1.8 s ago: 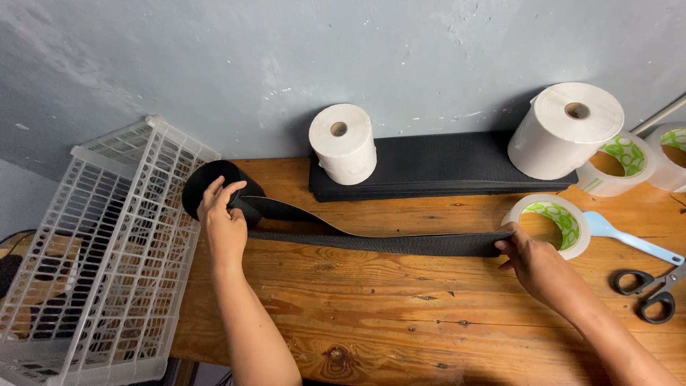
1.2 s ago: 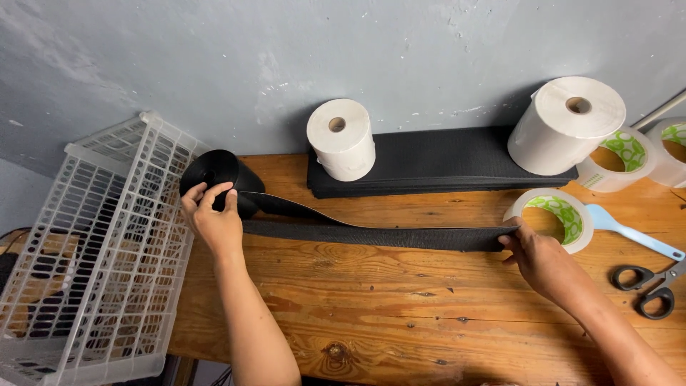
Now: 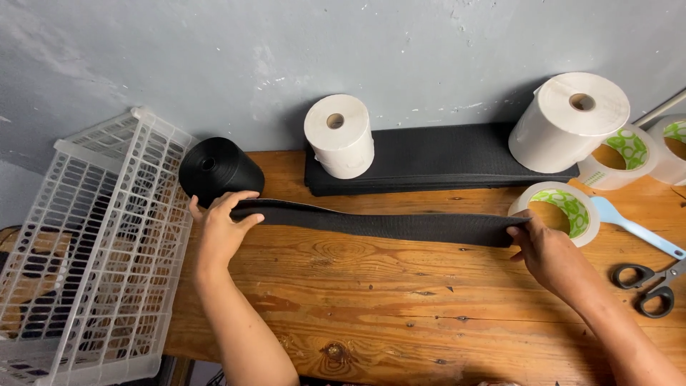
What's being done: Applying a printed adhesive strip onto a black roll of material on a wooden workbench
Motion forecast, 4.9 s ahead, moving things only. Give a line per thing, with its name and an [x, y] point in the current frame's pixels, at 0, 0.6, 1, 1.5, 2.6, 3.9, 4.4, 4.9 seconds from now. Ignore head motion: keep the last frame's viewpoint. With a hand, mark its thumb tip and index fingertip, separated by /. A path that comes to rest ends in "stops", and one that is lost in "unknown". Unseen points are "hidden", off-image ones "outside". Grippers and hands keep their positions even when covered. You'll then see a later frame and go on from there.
roll of black fabric strip: [220, 172] [224, 172] [227, 173] [227, 173] [222, 174] [242, 173] [247, 174] [251, 175]
left hand: [263, 216]/[258, 197] [248, 212]/[241, 206] [244, 214]/[241, 210] [245, 213]/[241, 212] [243, 214]/[237, 211] [440, 218]/[439, 209] stops

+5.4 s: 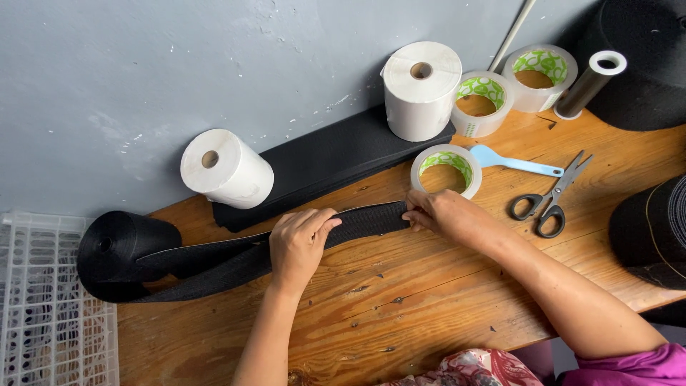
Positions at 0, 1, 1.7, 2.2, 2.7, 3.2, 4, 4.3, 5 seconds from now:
white printed adhesive strip: [265, 239] [263, 239] [262, 241] [264, 239] [263, 239] [263, 239] [271, 280] [277, 291] [284, 299]
left hand: [340, 219]/[335, 212] [340, 221]/[335, 216] [342, 220]/[334, 220] [343, 220]/[335, 221] [342, 223]/[335, 223] [341, 222]/[334, 223] [355, 274]/[361, 256] [357, 291]/[366, 280] [364, 304]/[370, 292]
right hand: [409, 217]/[411, 216] [411, 230]/[414, 229] [411, 225]/[414, 226] [411, 226]/[414, 226] [412, 226]/[413, 227] [413, 228]/[410, 230] [418, 224]/[417, 227] [418, 232]/[407, 235] [415, 227]/[399, 221]

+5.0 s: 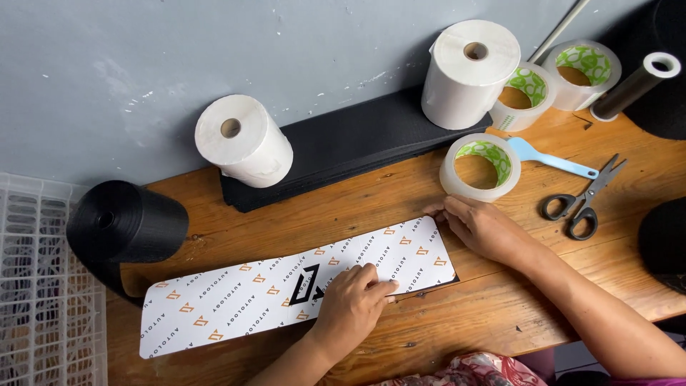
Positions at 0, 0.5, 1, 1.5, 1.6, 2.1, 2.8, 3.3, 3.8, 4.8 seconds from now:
roll of black fabric strip: [128, 223] [128, 223] [128, 223] [128, 223] [128, 223] [128, 223] [126, 225] [120, 232] [134, 222] [121, 208]
left hand: [385, 296]/[394, 283] [388, 298]/[396, 285] [390, 297]/[397, 284] [391, 300]/[397, 286] [389, 301]/[397, 284] [394, 320]/[391, 281] [151, 239]/[101, 209] [158, 275]/[138, 264] [144, 255]/[111, 204] [240, 232]/[217, 209]
right hand: [445, 218]/[427, 210] [436, 218]/[418, 219] [426, 230]/[426, 227] [428, 233]/[425, 217] [434, 232]/[417, 209] [397, 274]/[381, 229] [396, 274]/[381, 229] [397, 273]/[381, 230] [396, 273]/[382, 229] [397, 268]/[385, 224]

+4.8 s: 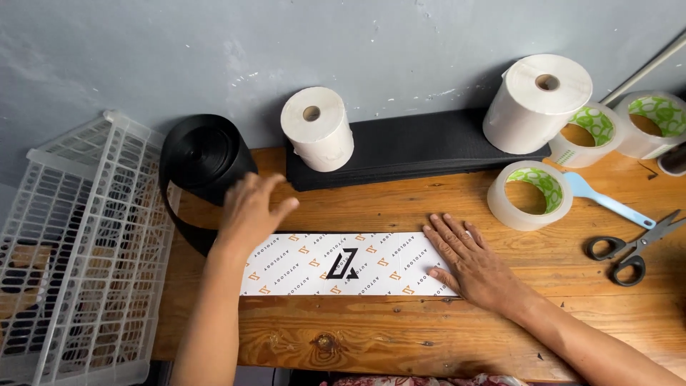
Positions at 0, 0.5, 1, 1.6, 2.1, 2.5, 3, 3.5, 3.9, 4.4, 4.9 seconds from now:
white printed adhesive strip: [340, 265] [341, 266] [343, 264] [378, 258] [397, 260] [397, 260] [396, 258] stops
left hand: [297, 202]/[282, 179] [263, 238]/[265, 229] [180, 252]/[157, 232] [215, 264]/[193, 249] [259, 248]/[222, 228] [350, 282]/[361, 239] [351, 289]/[360, 236] [349, 284]/[362, 237] [348, 269]/[360, 233] [413, 271]/[437, 239] [470, 284]/[485, 247]
right hand: [428, 271]/[425, 228] [429, 273]/[424, 229] [431, 272]/[428, 227] [472, 271]/[468, 225] [493, 276]/[488, 229] [493, 275]/[487, 229] [493, 274]/[487, 227] [494, 274]/[487, 227] [493, 274]/[486, 227] [489, 269]/[484, 227] [496, 263]/[487, 227]

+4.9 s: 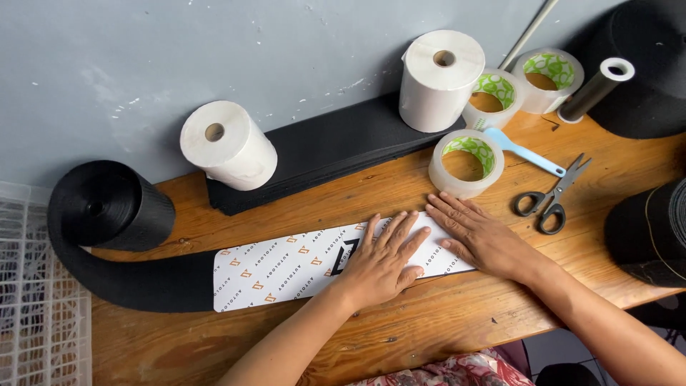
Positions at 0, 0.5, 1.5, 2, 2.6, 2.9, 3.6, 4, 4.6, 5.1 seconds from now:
left hand: [421, 269]/[428, 229] [421, 271]/[431, 230] [416, 273]/[438, 240] stops
right hand: [441, 242]/[426, 208] [497, 206]/[483, 202] [473, 225]/[465, 217] [472, 223]/[464, 216] [477, 214]/[469, 212] [477, 211]/[471, 210] [472, 228]/[467, 212] [476, 257]/[465, 213] [480, 281]/[469, 216] [478, 278]/[465, 218]

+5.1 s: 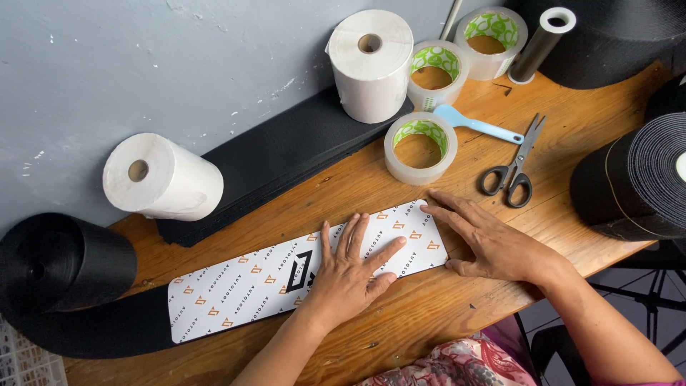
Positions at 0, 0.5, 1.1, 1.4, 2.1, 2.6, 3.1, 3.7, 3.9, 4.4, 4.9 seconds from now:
roll of black fabric strip: [68, 264] [68, 264] [68, 264] [68, 264] [68, 264] [65, 262] [70, 268] [82, 278] [82, 277] [79, 287] [76, 289]
white printed adhesive strip: [302, 270] [300, 272] [304, 269] [304, 271] [308, 269] [330, 265] [348, 263] [377, 253] [379, 251] [394, 245] [402, 240]
clear tape roll with green core: [420, 147] [420, 147] [420, 147] [420, 147] [420, 147] [420, 147] [420, 147] [421, 149] [421, 148] [437, 139] [470, 117]
light blue plastic spatula: [477, 125] [477, 125] [477, 125] [477, 125] [477, 125] [477, 125] [477, 125] [477, 125] [477, 125] [493, 117] [521, 96]
black-handled scissors: [513, 167] [513, 167] [513, 167] [513, 167] [513, 167] [513, 167] [513, 167] [528, 156] [530, 154] [544, 145] [559, 133]
left hand: [394, 274]/[404, 237] [393, 275]/[402, 239] [398, 278]/[398, 239] [370, 265]/[369, 239] [194, 290]/[186, 263] [222, 297]/[207, 286] [237, 303]/[222, 291] [268, 292]/[254, 279] [270, 291]/[255, 277] [284, 283]/[270, 268] [293, 274]/[277, 262]
right hand: [448, 266]/[424, 207] [445, 263]/[426, 201] [390, 220]/[379, 207] [391, 217]/[389, 209] [396, 217]/[394, 206] [411, 208]/[404, 192] [446, 203]/[419, 194] [444, 188]/[446, 160] [436, 179]/[440, 160] [447, 168]/[458, 155] [480, 149]/[490, 129]

